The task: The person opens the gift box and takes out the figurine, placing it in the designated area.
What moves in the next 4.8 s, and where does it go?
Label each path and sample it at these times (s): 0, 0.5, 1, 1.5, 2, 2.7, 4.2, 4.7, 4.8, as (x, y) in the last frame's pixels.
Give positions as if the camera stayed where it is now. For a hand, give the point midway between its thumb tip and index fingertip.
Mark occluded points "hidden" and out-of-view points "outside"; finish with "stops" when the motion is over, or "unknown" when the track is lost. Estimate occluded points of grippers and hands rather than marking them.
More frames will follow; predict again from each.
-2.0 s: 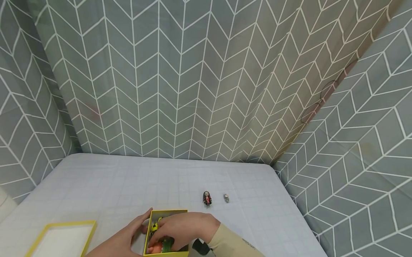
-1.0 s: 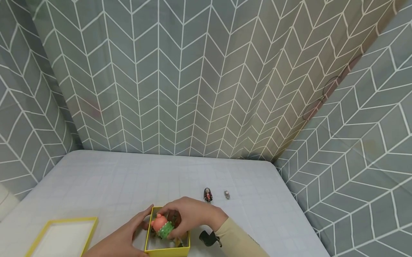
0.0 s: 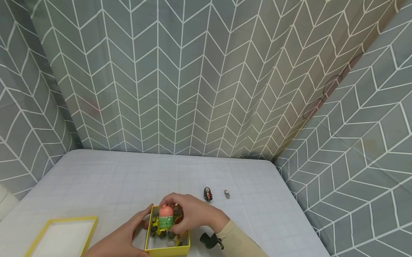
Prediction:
yellow figurine with pink hood and green base: (166, 217) (166, 215) (170, 212) (176, 205) (186, 193) (193, 189) (233, 181) (241, 184) (241, 185)
right hand: (162, 221) (161, 218) (167, 216) (172, 208) (180, 196) (188, 190) (232, 182) (239, 185) (240, 186)

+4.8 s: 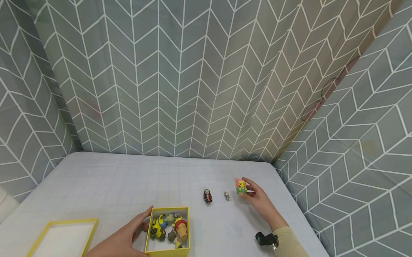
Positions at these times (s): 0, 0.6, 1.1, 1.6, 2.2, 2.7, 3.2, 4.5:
right hand: (240, 187) (242, 193) (242, 194) (243, 193) (245, 187) (217, 190) (188, 203) (153, 236)

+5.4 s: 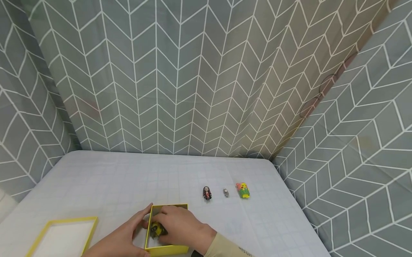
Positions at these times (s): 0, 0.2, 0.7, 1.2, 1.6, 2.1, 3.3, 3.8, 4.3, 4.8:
yellow and brown minion figurine: (158, 229) (158, 229) (158, 221) (159, 216) (162, 212) (162, 208) (215, 183) (237, 183) (256, 182) (261, 188)
right hand: (151, 235) (152, 235) (149, 226) (153, 218) (154, 216) (155, 210) (210, 185) (234, 184) (253, 183) (259, 190)

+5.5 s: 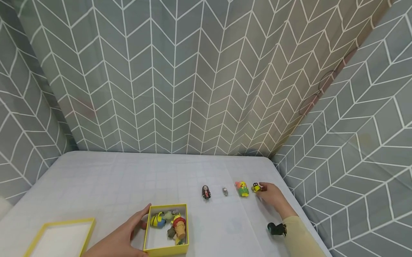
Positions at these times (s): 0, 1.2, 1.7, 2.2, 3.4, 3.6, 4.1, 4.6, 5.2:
ice cream cone figurine with red top: (180, 226) (180, 226) (180, 226) (178, 227) (170, 225) (166, 224) (164, 218) (169, 211) (189, 201)
right hand: (258, 191) (202, 190) (173, 206) (172, 232) (166, 229) (161, 222) (160, 221) (166, 213) (185, 203)

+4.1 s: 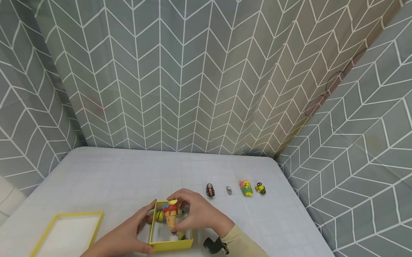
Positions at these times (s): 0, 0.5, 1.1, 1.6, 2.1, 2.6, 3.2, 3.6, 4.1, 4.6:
ice cream cone figurine with red top: (171, 213) (176, 207) (195, 198) (208, 197) (218, 202) (220, 206) (216, 209) (215, 213) stops
right hand: (166, 217) (172, 209) (190, 200) (204, 199) (213, 203) (216, 208) (214, 212) (213, 216) stops

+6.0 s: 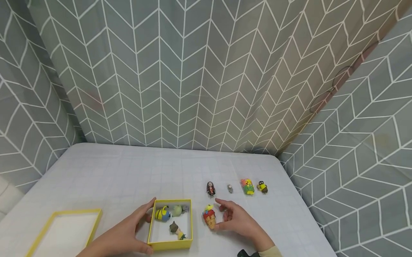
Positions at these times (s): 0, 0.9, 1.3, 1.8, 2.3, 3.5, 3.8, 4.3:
ice cream cone figurine with red top: (210, 217) (211, 216) (211, 216) (213, 214) (213, 214) (214, 226) stops
right hand: (213, 215) (211, 215) (212, 216) (215, 215) (214, 214) (185, 214) (173, 223) (171, 234)

